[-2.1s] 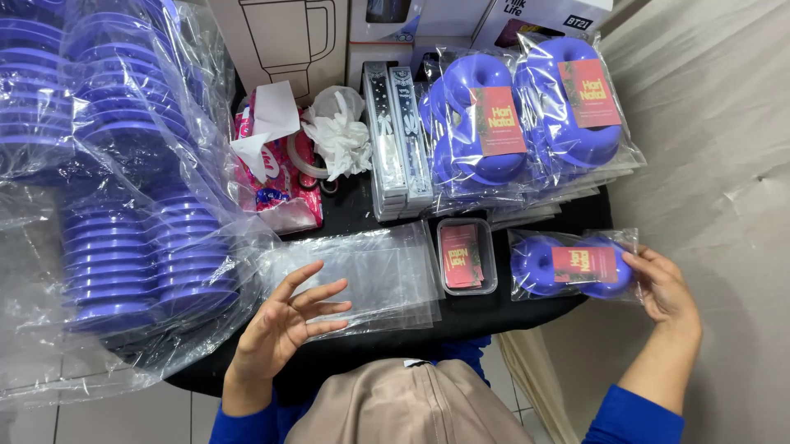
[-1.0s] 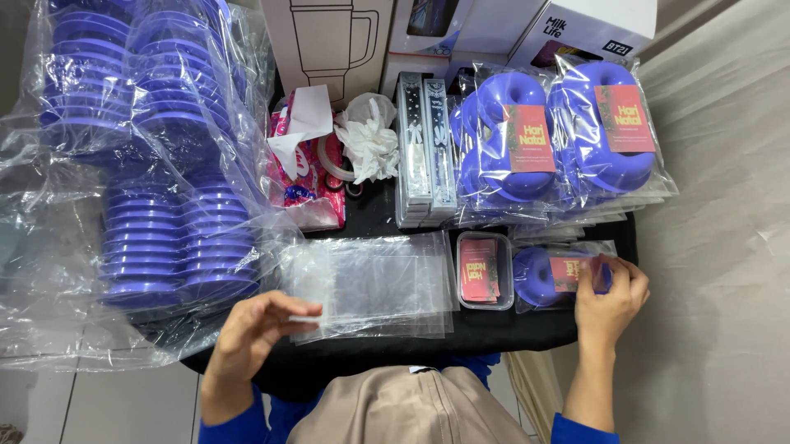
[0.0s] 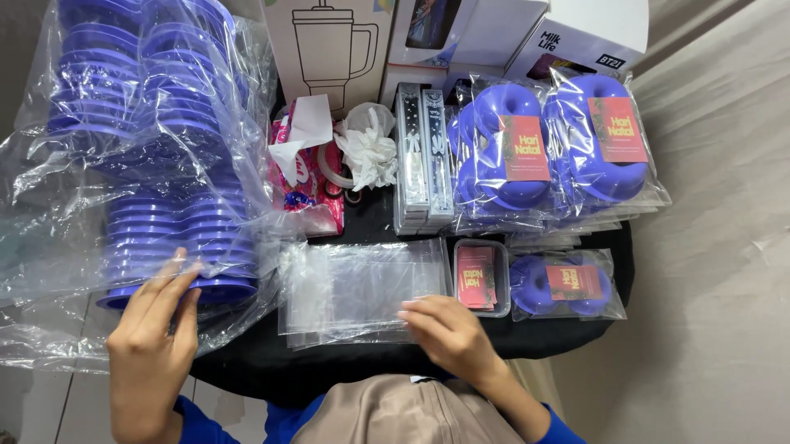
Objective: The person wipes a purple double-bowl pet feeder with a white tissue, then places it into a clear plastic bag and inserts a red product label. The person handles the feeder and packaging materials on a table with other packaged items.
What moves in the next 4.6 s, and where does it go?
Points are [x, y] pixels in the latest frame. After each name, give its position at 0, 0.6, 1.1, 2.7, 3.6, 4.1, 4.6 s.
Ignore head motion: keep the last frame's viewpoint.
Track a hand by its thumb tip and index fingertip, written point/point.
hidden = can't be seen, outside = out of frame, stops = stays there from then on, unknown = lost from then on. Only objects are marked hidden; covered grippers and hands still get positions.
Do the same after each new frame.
purple double-bowl pet feeder: hidden hidden hidden hidden [359, 339] [345, 327] [343, 260]
white tissue: [306, 126] [306, 126] [306, 126] [306, 126] [293, 126] [285, 97] [660, 265]
left hand: [193, 292]/[199, 265] [206, 275]/[204, 258] [196, 180]/[145, 120] unknown
right hand: [410, 324]/[403, 316] [382, 319]/[375, 317] [384, 322]/[378, 323] [371, 246]/[368, 225] [327, 142]/[313, 138] [318, 106]/[311, 70] [616, 248]/[672, 198]

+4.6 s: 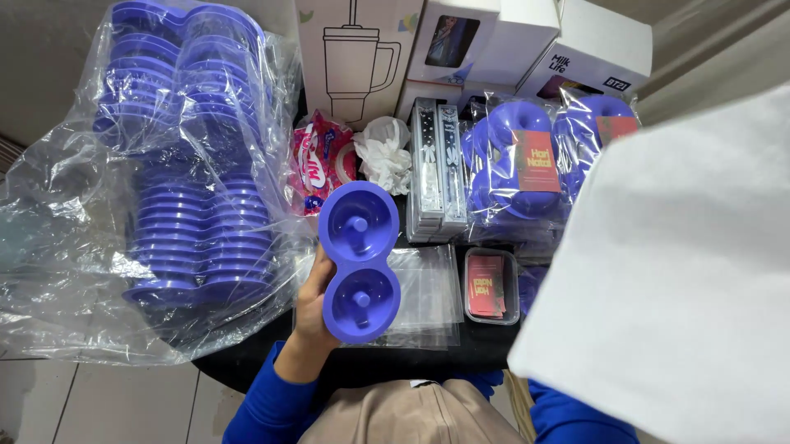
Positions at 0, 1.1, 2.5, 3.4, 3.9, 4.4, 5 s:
purple double-bowl pet feeder: [360, 264] [400, 286] [391, 276] [386, 277] [400, 287] stops
white tissue: [673, 271] [447, 279] [428, 285] [415, 285] [515, 242] [453, 271] [493, 261]
left hand: [336, 260]/[340, 224] [395, 275]/[405, 227] [377, 270]/[397, 222] [368, 270]/[389, 228] [366, 260]/[389, 223] [388, 284]/[400, 233] [374, 276]/[387, 226]
right hand: [630, 255]/[683, 209] [434, 265]/[437, 265] [419, 259]/[416, 251] [396, 287]/[397, 276] [499, 235]/[501, 242] [448, 255]/[459, 266] [486, 247]/[502, 249]

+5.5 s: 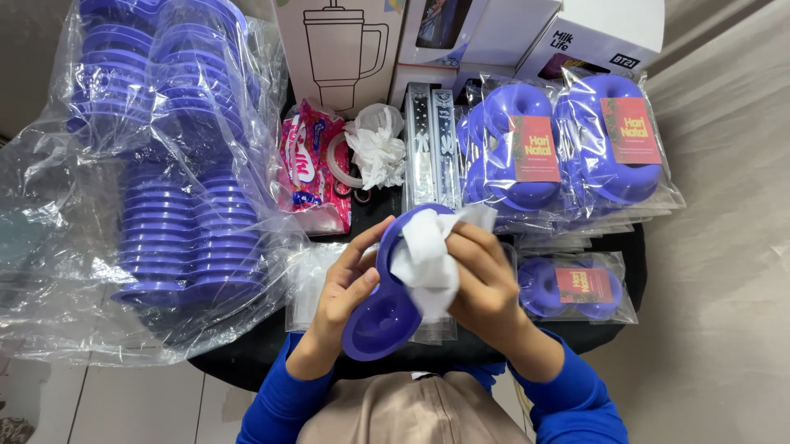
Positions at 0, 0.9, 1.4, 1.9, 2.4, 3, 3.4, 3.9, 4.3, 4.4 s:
purple double-bowl pet feeder: [390, 286] [382, 272] [395, 260] [364, 258] [374, 291] [349, 260] [320, 242] [337, 242] [352, 245] [359, 243]
white tissue: [430, 257] [408, 270] [383, 267] [390, 255] [369, 235] [465, 199] [396, 298] [382, 270] [380, 274] [378, 282]
left hand: [370, 273]/[382, 220] [359, 263]/[375, 214] [360, 247]/[374, 205] [345, 245]/[350, 211] [329, 255]/[351, 218] [294, 257]/[315, 213] [281, 246]/[276, 211] [293, 247]/[283, 212] [307, 250]/[298, 209] [324, 250]/[303, 209]
right hand: [430, 252]/[439, 251] [386, 293]/[400, 269] [391, 302]/[376, 281] [389, 279]/[382, 270] [389, 279]/[385, 273] [451, 231]/[454, 241] [413, 302]/[402, 303] [404, 303]/[379, 298] [381, 302]/[385, 290] [350, 325]/[360, 298]

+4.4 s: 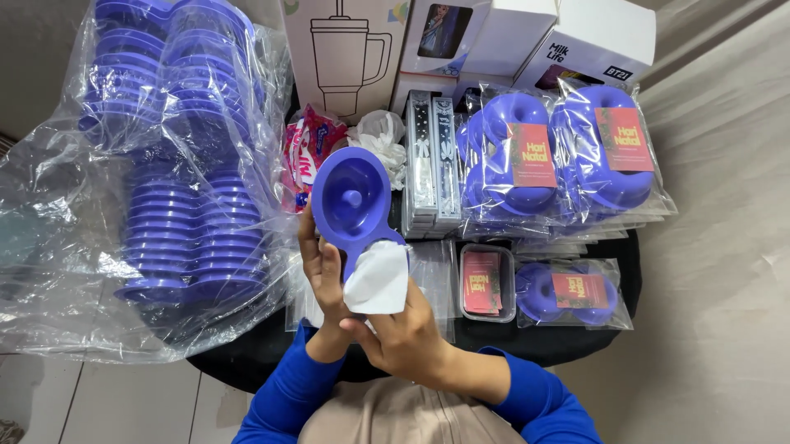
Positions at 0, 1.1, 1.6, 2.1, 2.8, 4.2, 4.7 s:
purple double-bowl pet feeder: [359, 241] [355, 239] [366, 238] [384, 239] [381, 237] [374, 234] [396, 257]
white tissue: [378, 279] [385, 289] [387, 276] [429, 250] [395, 258] [440, 250] [406, 310]
left hand: [325, 247]/[305, 207] [305, 244]/[300, 204] [327, 237]/[320, 193] [349, 228]/[354, 184] [343, 222]/[348, 186] [331, 226]/[334, 190] [374, 243]/[379, 199]
right hand: [350, 321]/[360, 294] [385, 304]/[383, 284] [383, 276]/[374, 286] [419, 272]/[420, 277] [397, 285]/[382, 276] [437, 280]/[447, 242] [399, 291]/[388, 296]

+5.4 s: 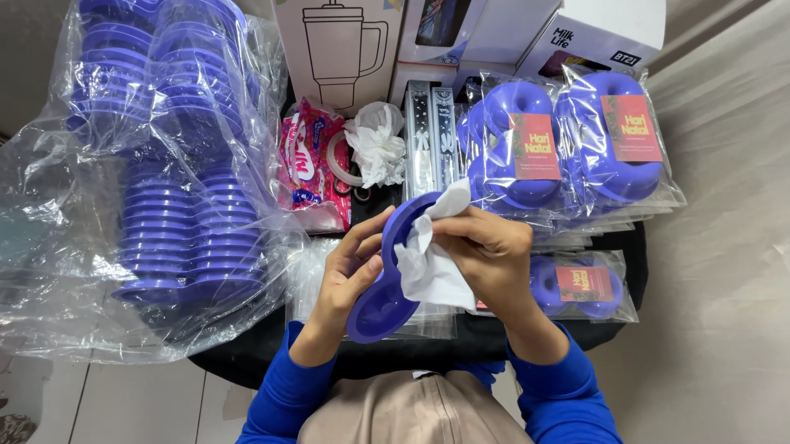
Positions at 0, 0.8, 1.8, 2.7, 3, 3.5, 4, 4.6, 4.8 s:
purple double-bowl pet feeder: [395, 269] [400, 278] [395, 261] [389, 285] [391, 286] [377, 278] [387, 270] [380, 261] [391, 248]
white tissue: [432, 255] [439, 261] [416, 274] [434, 243] [493, 217] [410, 260] [446, 220] [476, 225] [478, 214]
left hand: [376, 260]/[386, 211] [375, 254]/[394, 218] [379, 261]/[381, 216] [364, 257]/[386, 224] [354, 259]/[378, 225] [357, 261]/[375, 223] [362, 279]/[370, 222] [341, 253]/[346, 214] [363, 244]/[356, 202]
right hand: [433, 230]/[430, 228] [436, 260]/[446, 283] [402, 295]/[445, 250] [439, 268]/[438, 272] [470, 222]/[469, 208] [420, 297]/[393, 275] [448, 255]/[427, 217] [457, 244]/[475, 210] [436, 236]/[455, 214]

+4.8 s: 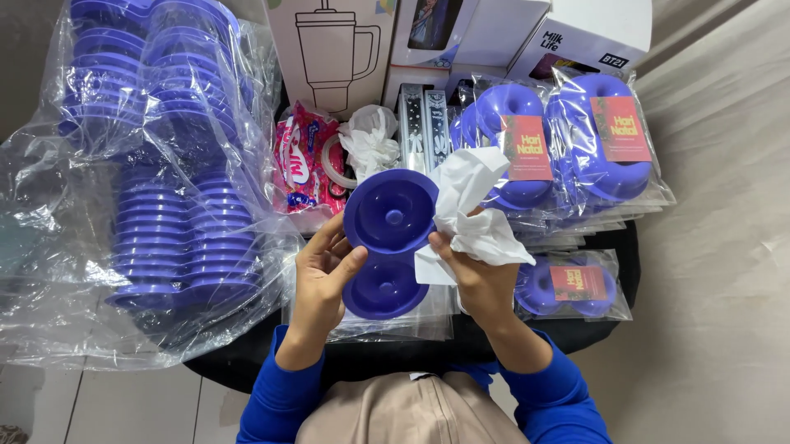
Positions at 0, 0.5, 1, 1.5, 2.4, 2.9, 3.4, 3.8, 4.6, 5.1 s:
purple double-bowl pet feeder: [389, 250] [374, 244] [388, 238] [395, 250] [332, 225] [336, 228] [378, 258] [353, 232] [380, 248] [400, 251]
white tissue: [475, 216] [392, 237] [414, 245] [424, 241] [462, 244] [447, 258] [391, 319] [521, 231] [413, 278] [445, 262]
left hand: [361, 247]/[353, 205] [333, 245]/[324, 197] [342, 253]/[321, 197] [360, 272]/[338, 214] [303, 261]/[250, 224] [307, 279]/[264, 235] [327, 285]/[334, 211] [324, 259]/[335, 213] [381, 281]/[372, 221] [378, 254]/[400, 240]
right hand: [433, 238]/[452, 216] [395, 276]/[381, 267] [420, 240]/[428, 245] [440, 253]/[442, 236] [449, 289]/[445, 261] [430, 300]/[419, 264] [394, 342]/[389, 326] [459, 311]/[442, 253] [397, 281]/[401, 283] [416, 299]/[427, 282]

